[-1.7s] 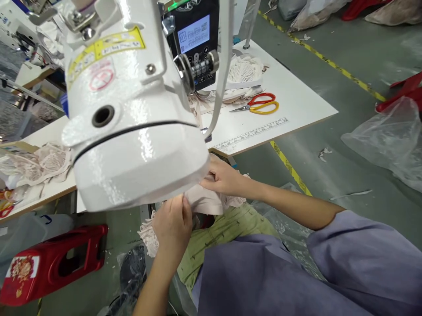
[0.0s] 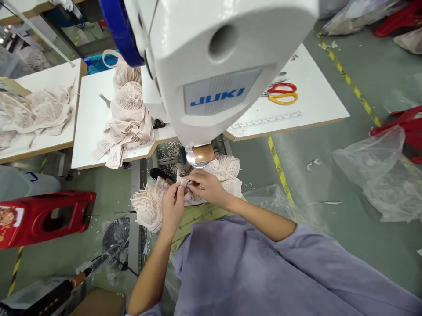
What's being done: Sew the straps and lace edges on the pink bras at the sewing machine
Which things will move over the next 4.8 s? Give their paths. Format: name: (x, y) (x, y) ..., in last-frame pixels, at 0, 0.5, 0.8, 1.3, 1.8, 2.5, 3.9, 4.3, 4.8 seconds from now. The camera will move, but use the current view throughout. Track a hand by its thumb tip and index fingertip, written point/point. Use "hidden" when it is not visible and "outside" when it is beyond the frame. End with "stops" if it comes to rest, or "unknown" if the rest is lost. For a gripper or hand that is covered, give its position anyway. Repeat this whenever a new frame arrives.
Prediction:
pink lace bra: (201, 189) (223, 182) (222, 182) (213, 185) (203, 189) (204, 184) (230, 180) (222, 161) (221, 160)
red and yellow scissors: (279, 94) (279, 94) (271, 97) (237, 192) (217, 189) (214, 193) (268, 88) stops
left hand: (183, 186)/(187, 185) (193, 178)/(190, 189) (190, 176)/(190, 180) (190, 177)/(196, 183) (186, 181)/(192, 186) (187, 178)/(190, 186) (211, 166)/(214, 180) (199, 164)/(199, 155) (197, 163)/(199, 157)
right hand: (189, 183)/(183, 179) (260, 105)/(248, 100) (281, 95)/(275, 91) (239, 197)/(233, 184) (219, 194)/(213, 184) (214, 198)/(207, 185) (224, 152)/(219, 158) (206, 130)/(208, 131) (205, 128)/(207, 130)

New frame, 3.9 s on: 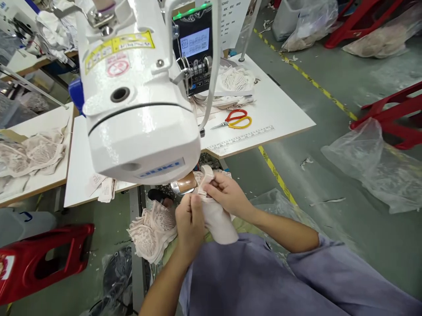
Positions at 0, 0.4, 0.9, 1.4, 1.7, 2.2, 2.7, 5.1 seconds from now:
pink lace bra: (212, 209) (205, 188) (203, 188) (204, 187) (203, 188) (202, 189) (202, 188) hidden
left hand: (194, 197)/(199, 209) (184, 194)/(185, 184) (182, 193)/(185, 186) (182, 191)/(183, 186) stops
right hand: (202, 183)/(201, 187) (185, 162)/(187, 162) (184, 160)/(187, 162) (183, 160)/(182, 158) (184, 160)/(185, 161) (182, 161)/(183, 160) (185, 161)/(186, 161) unknown

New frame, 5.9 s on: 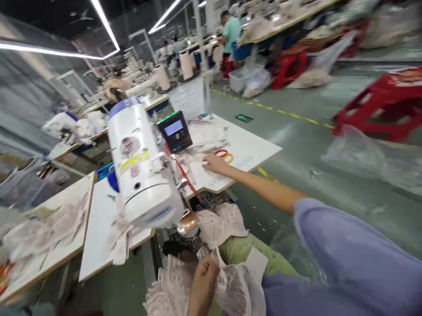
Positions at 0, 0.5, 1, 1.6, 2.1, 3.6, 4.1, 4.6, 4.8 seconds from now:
pink lace bra: (231, 263) (229, 260) (231, 263) (235, 263) (240, 275) (209, 249) (209, 250) (209, 247) (209, 246)
left hand: (218, 255)/(226, 270) (211, 251)/(216, 264) (212, 255)/(218, 265) (224, 252)/(220, 247) (219, 251)/(222, 262) (193, 238)/(195, 229) (192, 237)/(194, 228) (190, 232)/(192, 225) (190, 231)/(193, 225)
right hand: (203, 165)/(204, 162) (190, 160)/(193, 158) (182, 161)/(185, 162) (215, 212)/(216, 224) (215, 231)/(219, 236) (187, 205)/(187, 203) unknown

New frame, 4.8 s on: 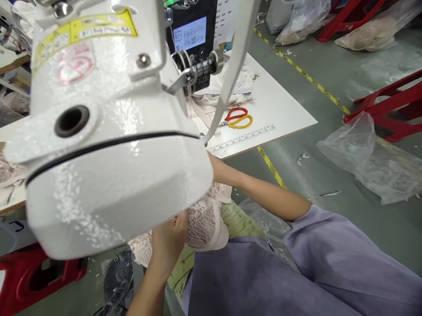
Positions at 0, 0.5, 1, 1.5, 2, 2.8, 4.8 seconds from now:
pink lace bra: (206, 219) (206, 218) (207, 215) (208, 207) (211, 207) (214, 203) (202, 205)
left hand: (184, 200)/(188, 192) (185, 199)/(189, 190) (182, 204)/(184, 194) (184, 208)/(184, 195) (188, 209)/(187, 194) (205, 210)/(193, 194) (163, 201)/(169, 194)
right hand: (183, 168)/(189, 169) (181, 168)/(188, 165) (180, 168)/(181, 165) (178, 167)/(179, 164) (184, 166)/(186, 165) (186, 171)/(192, 172) (192, 172)/(192, 170)

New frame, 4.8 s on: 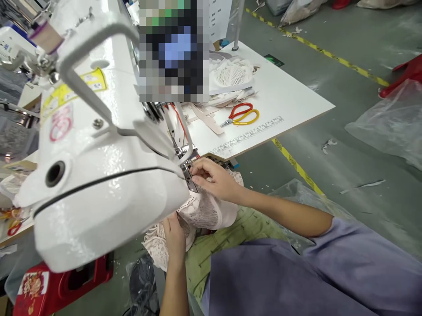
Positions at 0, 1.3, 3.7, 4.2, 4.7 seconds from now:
pink lace bra: (208, 209) (226, 227) (235, 200) (218, 207) (214, 210)
left hand: (170, 208)/(176, 200) (182, 223)/(185, 211) unknown
right hand: (194, 177)/(194, 176) (207, 208)/(207, 203) (213, 233)/(209, 230) (215, 192)/(212, 198) (200, 221)/(201, 221)

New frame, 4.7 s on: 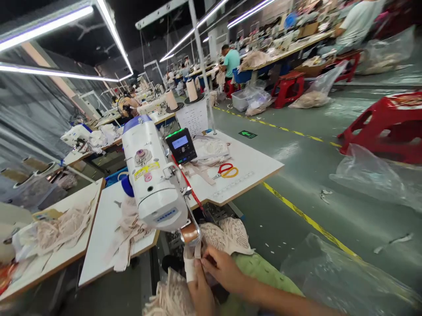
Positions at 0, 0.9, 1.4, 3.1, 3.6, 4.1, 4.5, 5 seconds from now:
pink lace bra: (214, 246) (204, 252) (202, 265) hidden hidden outside outside hidden
left hand: (199, 255)/(207, 257) (202, 262)/(201, 255) (210, 273)/(213, 269) unknown
right hand: (203, 256)/(205, 260) (208, 263)/(204, 265) (215, 269)/(218, 271) unknown

